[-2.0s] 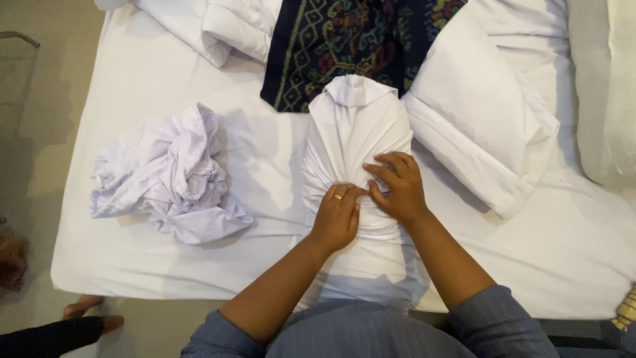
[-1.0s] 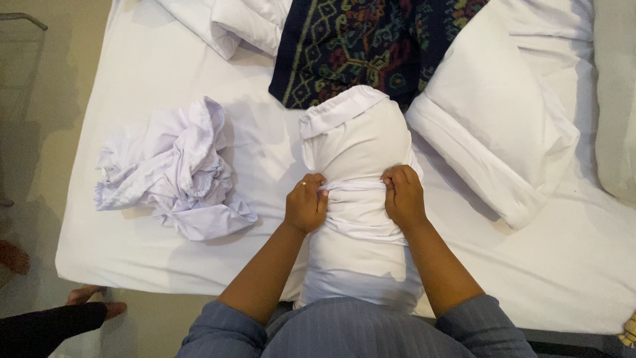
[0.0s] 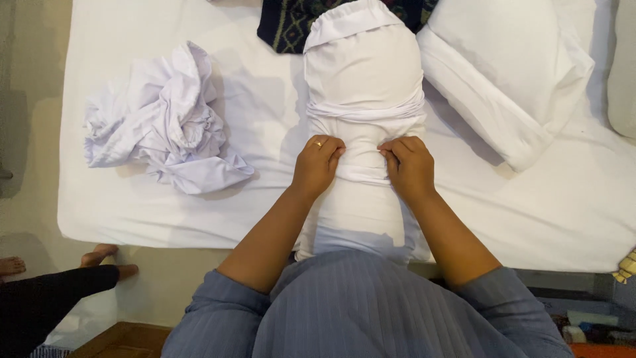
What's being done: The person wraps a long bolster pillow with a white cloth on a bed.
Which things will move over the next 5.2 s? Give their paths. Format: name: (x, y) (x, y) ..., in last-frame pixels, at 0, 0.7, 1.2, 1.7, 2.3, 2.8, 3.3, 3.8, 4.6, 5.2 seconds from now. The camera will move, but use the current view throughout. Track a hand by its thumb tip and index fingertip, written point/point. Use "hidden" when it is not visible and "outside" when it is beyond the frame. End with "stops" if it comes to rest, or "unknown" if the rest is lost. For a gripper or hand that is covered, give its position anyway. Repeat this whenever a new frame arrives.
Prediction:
white cloth bolster cover: (363, 131) (363, 137) (365, 136) (369, 152) (363, 140) (371, 150) (366, 140) (368, 146) (369, 148) (364, 154)
left hand: (342, 149)/(341, 148) (335, 180)/(335, 174) (336, 144)/(338, 139) (333, 192)/(330, 192) (334, 150)/(334, 145) (327, 183)/(328, 183) (352, 139)/(359, 126) (354, 136)/(359, 124) (330, 171)/(329, 155) (316, 202)/(317, 198)
right hand: (383, 151)/(382, 147) (387, 181)/(388, 181) (397, 146)/(396, 143) (406, 187)/(406, 188) (411, 135)/(409, 127) (412, 171)/(413, 170) (420, 116)/(422, 100) (415, 131)/(411, 126) (420, 156)/(420, 144) (400, 210)/(400, 210)

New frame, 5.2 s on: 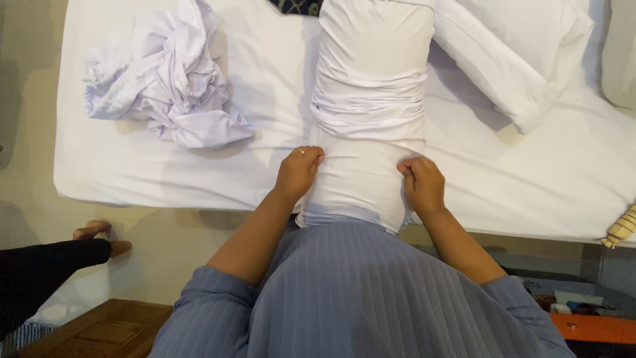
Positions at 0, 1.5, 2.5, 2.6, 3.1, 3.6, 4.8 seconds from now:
left hand: (319, 158)/(321, 155) (325, 160)/(333, 150) (344, 144)/(343, 135) (340, 145)/(339, 142) (337, 149)/(338, 150) (343, 152)/(342, 150) (305, 184)/(303, 187)
right hand: (402, 166)/(402, 166) (404, 130)/(404, 124) (392, 144)/(391, 137) (394, 148)/(394, 146) (396, 150)/(399, 148) (393, 150)/(394, 150) (319, 88)/(324, 88)

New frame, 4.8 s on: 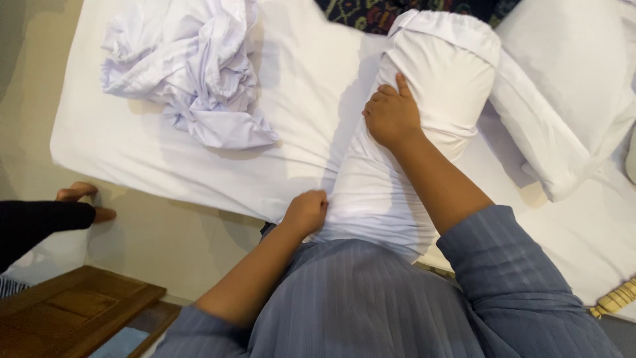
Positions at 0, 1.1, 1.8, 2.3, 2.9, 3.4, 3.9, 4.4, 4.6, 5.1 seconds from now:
white cloth bolster cover: (417, 139) (398, 155) (420, 153) (412, 153) (416, 155) (411, 161) (412, 158) (426, 139) (432, 147) (431, 147)
long beige bolster pillow: hidden hidden hidden (462, 31) hidden hidden hidden hidden hidden (502, 34)
left hand: (325, 202)/(322, 204) (344, 186)/(342, 187) (390, 169)/(403, 147) (384, 190)/(387, 188) (422, 148)/(431, 135) (465, 121)/(470, 113) (461, 118)/(470, 117) (445, 182)/(462, 170) (433, 202)/(445, 182) (438, 203)/(434, 203)
right hand: (365, 112)/(369, 111) (359, 107)/(356, 99) (433, 180)/(439, 165) (423, 192)/(421, 190) (457, 173)/(458, 159) (443, 161)/(440, 158) (436, 214)/(434, 214) (455, 199)/(461, 187) (444, 193)/(453, 179) (441, 199)/(445, 201)

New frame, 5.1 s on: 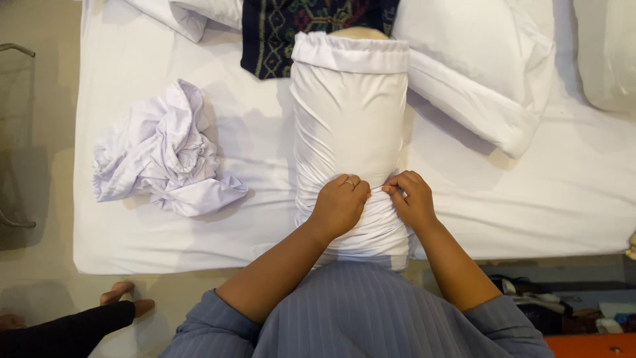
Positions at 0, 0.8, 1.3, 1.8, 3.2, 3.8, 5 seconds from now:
white cloth bolster cover: (350, 145) (345, 154) (356, 150) (350, 136) (333, 151) (335, 146) (337, 139)
left hand: (369, 193)/(366, 194) (314, 204)/(314, 200) (319, 234)/(307, 215) (310, 201)/(291, 181) (302, 230)/(301, 224) (301, 198)/(301, 196) (303, 181)/(304, 181)
right hand: (385, 187)/(389, 187) (377, 174)/(384, 160) (392, 242)/(406, 220) (399, 195)/(410, 174) (385, 221)/(386, 221) (391, 194)/(390, 193) (388, 166)/(389, 168)

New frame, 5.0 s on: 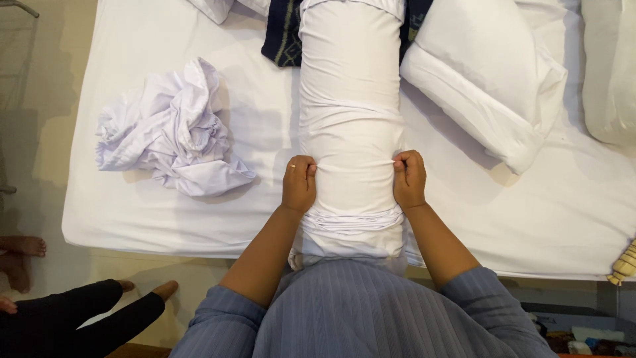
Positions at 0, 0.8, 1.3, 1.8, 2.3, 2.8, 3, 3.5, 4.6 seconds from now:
white cloth bolster cover: (351, 127) (353, 127) (349, 118) (349, 118) (352, 125) (359, 129) (359, 135) (352, 148) (362, 151)
left hand: (313, 165)/(314, 164) (309, 224)/(309, 224) (338, 155)/(336, 140) (330, 172)/(329, 171) (316, 166)/(317, 158) (305, 173)/(306, 171) (305, 183)/(307, 180) (308, 218)/(307, 207) (320, 259)/(313, 215)
right hand: (397, 159)/(397, 161) (394, 222)/(396, 224) (370, 151)/(369, 139) (375, 172)/(370, 173) (400, 157)/(399, 149) (405, 183)/(405, 184) (406, 182)/(407, 181) (388, 216)/(388, 207) (394, 271)/(404, 237)

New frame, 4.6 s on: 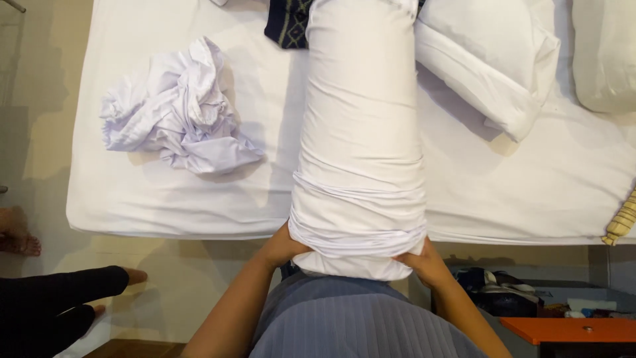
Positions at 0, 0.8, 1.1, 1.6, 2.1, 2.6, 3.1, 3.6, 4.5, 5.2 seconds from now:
white cloth bolster cover: (360, 139) (350, 88) (352, 96) (352, 104) (353, 124) (348, 122) (356, 125) (348, 119) (349, 132) (349, 121)
long beige bolster pillow: hidden (350, 214) (351, 217) (350, 229) (350, 250) (345, 251) (349, 251) (347, 245) (348, 257) (346, 245)
left hand: (322, 247)/(312, 205) (317, 146)/(289, 131) (324, 178)/(322, 158) (310, 177)/(309, 174) (313, 225)/(312, 222) (319, 182)/(317, 180) (323, 223)/(321, 222) (298, 174)/(300, 166) (289, 220)/(290, 217) (308, 168)/(306, 165)
right hand: (395, 257)/(403, 224) (387, 147)/(403, 133) (386, 178)/(389, 160) (397, 192)/(397, 190) (392, 227)/(393, 223) (381, 186)/(383, 186) (388, 224)/(389, 225) (397, 169)/(395, 163) (407, 217)/(406, 218) (389, 167)/(393, 167)

